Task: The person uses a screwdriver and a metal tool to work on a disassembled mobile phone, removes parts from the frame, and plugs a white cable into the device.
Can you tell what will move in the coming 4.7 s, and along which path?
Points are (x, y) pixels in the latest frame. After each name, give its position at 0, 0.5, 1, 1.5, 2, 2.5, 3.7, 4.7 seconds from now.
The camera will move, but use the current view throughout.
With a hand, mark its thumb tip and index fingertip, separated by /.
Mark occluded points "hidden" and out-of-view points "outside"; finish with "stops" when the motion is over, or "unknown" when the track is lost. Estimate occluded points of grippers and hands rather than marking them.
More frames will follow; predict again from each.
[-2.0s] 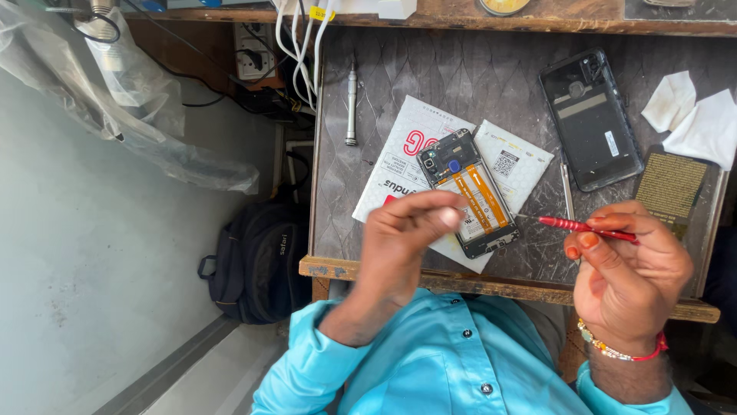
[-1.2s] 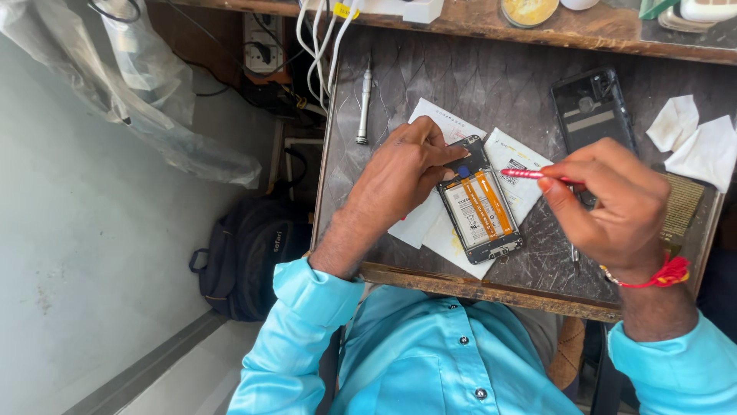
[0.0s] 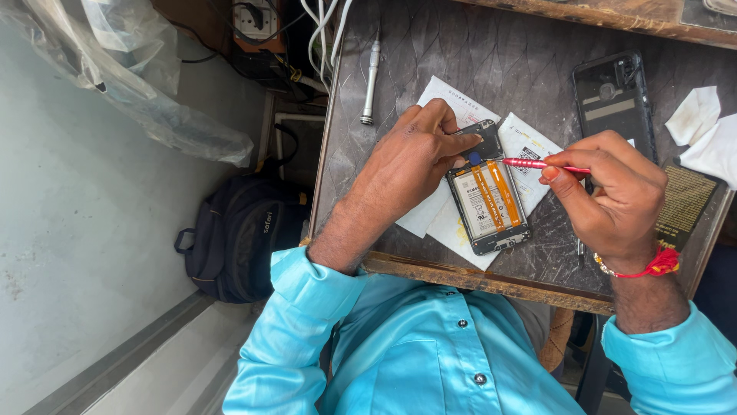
red precision screwdriver: (541, 165) (537, 168) (538, 165) (536, 168) (542, 172) (553, 155) (543, 289) (498, 297)
left hand: (464, 165)/(476, 141) (463, 166)/(476, 142) (473, 160)/(469, 144) (472, 161)/(471, 142) (475, 160)/(473, 142) (491, 175)/(502, 148) (438, 237)/(453, 224) (440, 251)/(453, 241)
right hand: (546, 167)/(552, 164) (545, 175)/(551, 166) (550, 169)/(557, 164) (543, 172)/(550, 166) (548, 175)/(558, 167) (567, 164)/(568, 158) (543, 292)/(554, 282) (501, 314)/(510, 299)

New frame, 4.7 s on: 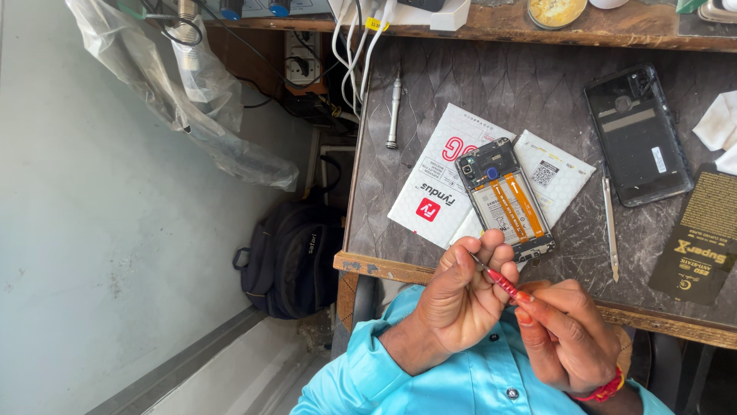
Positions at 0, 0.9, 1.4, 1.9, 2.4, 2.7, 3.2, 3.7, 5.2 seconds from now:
red precision screwdriver: (516, 294) (519, 297) (520, 294) (602, 315) (542, 322) (537, 319) (524, 308) (535, 293) (543, 158)
left hand: (460, 254)/(472, 244) (463, 255)/(473, 247) (469, 254)/(482, 251) (456, 259)/(472, 257) (469, 266)/(478, 254) (466, 261)/(476, 255) (465, 257)/(475, 249) (474, 257)/(489, 247) (478, 163)/(501, 147)
right hand: (520, 311)/(527, 294) (524, 312)/(530, 298) (523, 303)/(526, 296) (607, 334)/(616, 319) (542, 339)/(578, 334) (531, 332)/(570, 335) (529, 320)/(566, 334) (546, 310)/(584, 318) (527, 170)/(541, 142)

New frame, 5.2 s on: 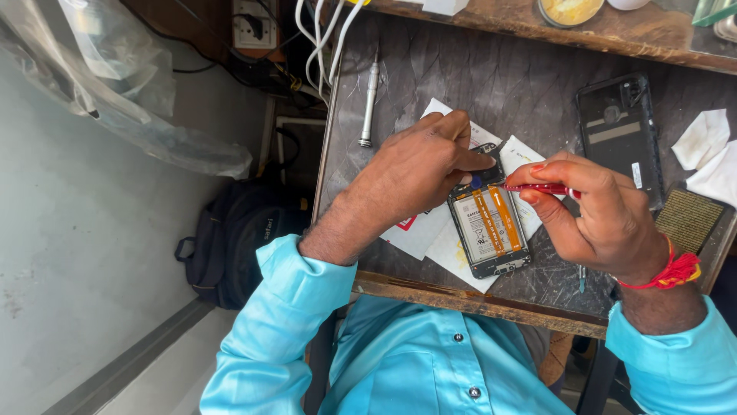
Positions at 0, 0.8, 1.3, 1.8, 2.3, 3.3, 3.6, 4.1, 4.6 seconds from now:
red precision screwdriver: (541, 188) (532, 193) (531, 197) (525, 184) (497, 185) (497, 185) (496, 186) (498, 187) (715, 242)
right hand: (521, 198)/(542, 172) (513, 202)/(532, 179) (509, 201)/(534, 186) (528, 189)/(556, 181) (502, 198)/(514, 181) (507, 192)/(525, 183) (495, 197)/(534, 189) (494, 198)/(527, 192) (701, 237)/(708, 238)

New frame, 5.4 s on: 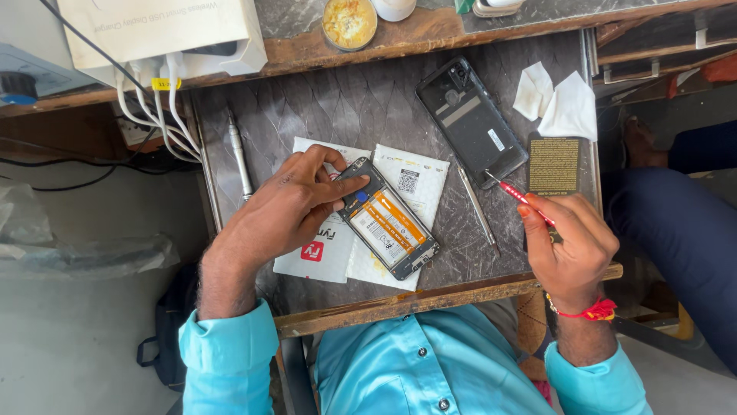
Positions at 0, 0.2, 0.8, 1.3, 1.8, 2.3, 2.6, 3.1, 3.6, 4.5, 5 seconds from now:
red precision screwdriver: (527, 203) (527, 200) (544, 217) (475, 276) (462, 293) (453, 313) (453, 311) (453, 305) (504, 287) (471, 276) (469, 273)
left hand: (333, 213)/(366, 182) (333, 213)/(364, 182) (346, 202)/(354, 171) (410, 278)/(409, 250) (395, 275)/(408, 262) (393, 277)/(405, 271) (394, 278)/(407, 269) (398, 276)/(410, 268) (418, 287)/(438, 274) (387, 273)/(383, 250) (388, 270)/(382, 246)
right hand: (524, 203)/(532, 197) (525, 201)/(533, 195) (549, 220)/(546, 214) (476, 284)/(478, 268) (460, 296)/(472, 283) (455, 314)/(465, 308) (453, 309)/(464, 306) (453, 303)/(463, 300) (505, 289)/(516, 278) (476, 274)/(485, 267) (471, 272)/(476, 263)

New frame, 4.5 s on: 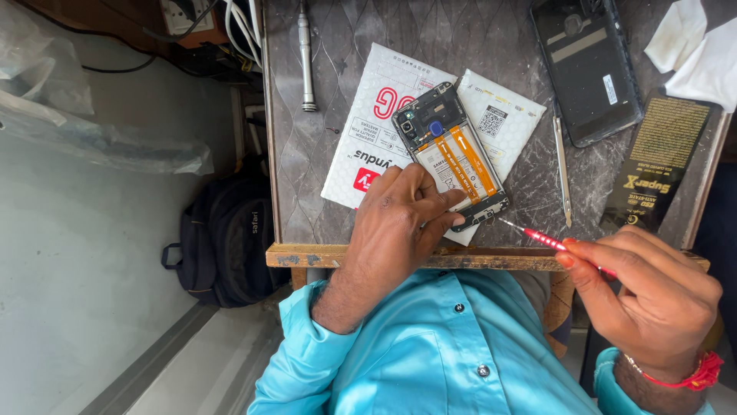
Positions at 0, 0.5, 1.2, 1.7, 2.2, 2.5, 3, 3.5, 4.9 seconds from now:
red precision screwdriver: (560, 246) (559, 242) (541, 239) (531, 234) (524, 229) (515, 222) stops
right hand: (565, 245)/(581, 239) (562, 241)/(573, 233) (536, 242)/(544, 234) (528, 236)/(539, 231) (524, 240)/(541, 235) (512, 238)/(533, 233) (509, 236)/(533, 228) (503, 239)/(541, 233) (507, 228)/(545, 232)

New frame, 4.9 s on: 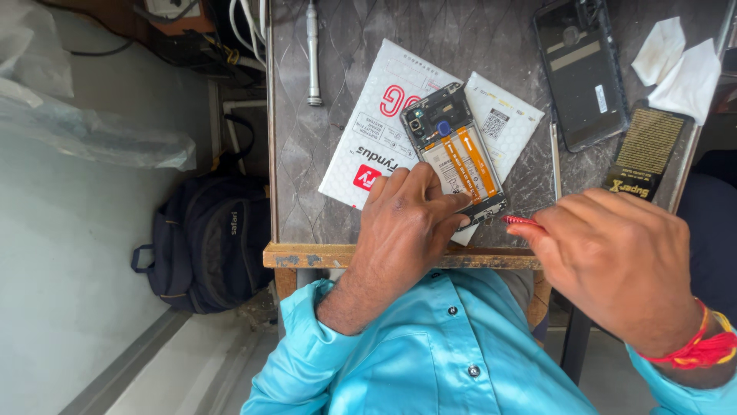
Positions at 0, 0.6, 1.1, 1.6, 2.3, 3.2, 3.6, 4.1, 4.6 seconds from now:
red precision screwdriver: (530, 222) (666, 227) (642, 182) (629, 176) (615, 192) (552, 198) (551, 191) stops
left hand: (462, 227)/(466, 202) (478, 228)/(481, 195) (472, 228)/(473, 203) (469, 227)/(471, 201) (459, 225)/(457, 205) (452, 213)/(444, 201) (429, 82)/(442, 67) (427, 101)/(432, 72) (414, 76)/(436, 66)
right hand: (519, 233)/(556, 237) (652, 219)/(672, 219) (637, 180)/(654, 179) (619, 172)/(635, 171) (615, 190)/(624, 192) (545, 194)/(556, 189) (546, 187)/(553, 183) stops

